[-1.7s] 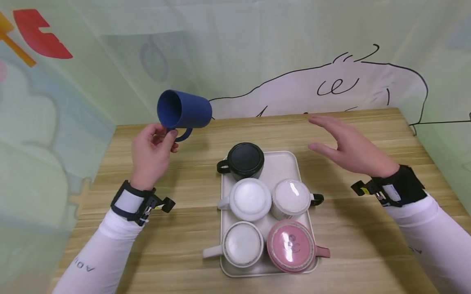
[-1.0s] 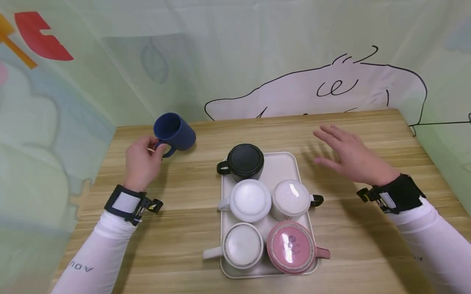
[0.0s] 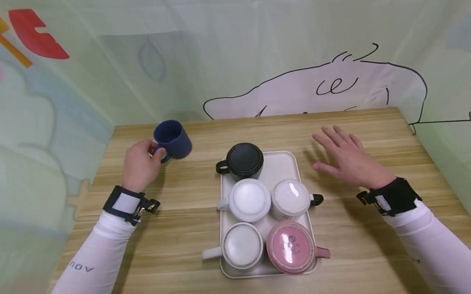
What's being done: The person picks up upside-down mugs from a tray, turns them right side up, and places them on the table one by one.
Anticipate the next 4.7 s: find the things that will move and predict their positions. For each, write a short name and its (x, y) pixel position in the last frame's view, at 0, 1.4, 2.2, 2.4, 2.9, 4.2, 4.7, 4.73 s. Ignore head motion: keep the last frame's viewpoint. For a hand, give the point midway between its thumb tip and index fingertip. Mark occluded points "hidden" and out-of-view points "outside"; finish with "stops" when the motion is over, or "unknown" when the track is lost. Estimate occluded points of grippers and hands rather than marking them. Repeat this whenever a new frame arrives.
white ribbed mug with black handle: (290, 199) (290, 199) (290, 199) (290, 199) (290, 199) (294, 196) (299, 175) (299, 174)
left hand: (155, 149) (154, 151) (154, 144) (167, 149) (188, 169) (190, 181) (193, 175) (193, 175)
right hand: (303, 150) (305, 156) (308, 176) (307, 185) (300, 195) (303, 192) (310, 176) (310, 176)

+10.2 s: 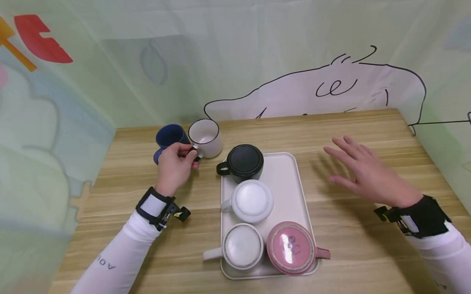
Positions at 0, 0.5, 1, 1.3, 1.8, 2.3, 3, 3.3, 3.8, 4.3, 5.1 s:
pink patterned mug: (291, 247) (291, 247) (291, 247) (291, 247) (291, 247) (291, 247) (291, 247) (291, 247) (291, 248) (291, 242) (306, 194)
left hand: (187, 150) (187, 150) (187, 151) (187, 151) (181, 152) (177, 155) (182, 175) (185, 183) (187, 190) (186, 191) (195, 181)

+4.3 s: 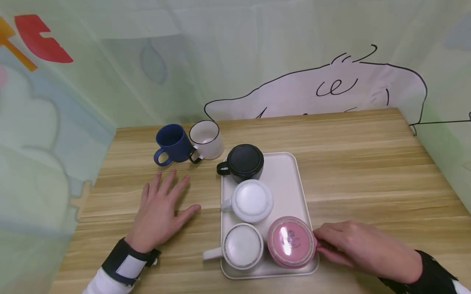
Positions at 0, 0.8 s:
pink patterned mug: (291, 242) (307, 194)
left hand: (187, 190) (195, 180)
right hand: (305, 247) (324, 202)

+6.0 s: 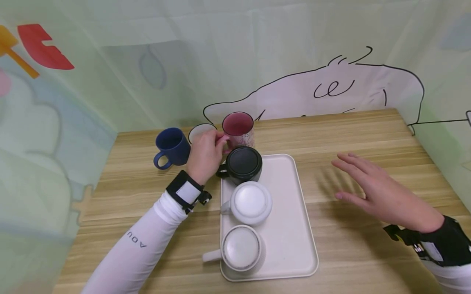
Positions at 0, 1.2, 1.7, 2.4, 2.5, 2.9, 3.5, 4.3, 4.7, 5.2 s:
black mug: (244, 165) (244, 165) (244, 165) (246, 162) (248, 161) (254, 152) (261, 122) (268, 112) (268, 111) (276, 111)
left hand: (218, 139) (211, 155) (217, 166) (220, 165) (220, 164) (225, 157) (230, 139) (241, 136) (245, 137) (239, 134)
right hand: (323, 178) (322, 179) (320, 180) (315, 179) (314, 178) (307, 172) (286, 147) (253, 139) (257, 138) (266, 136)

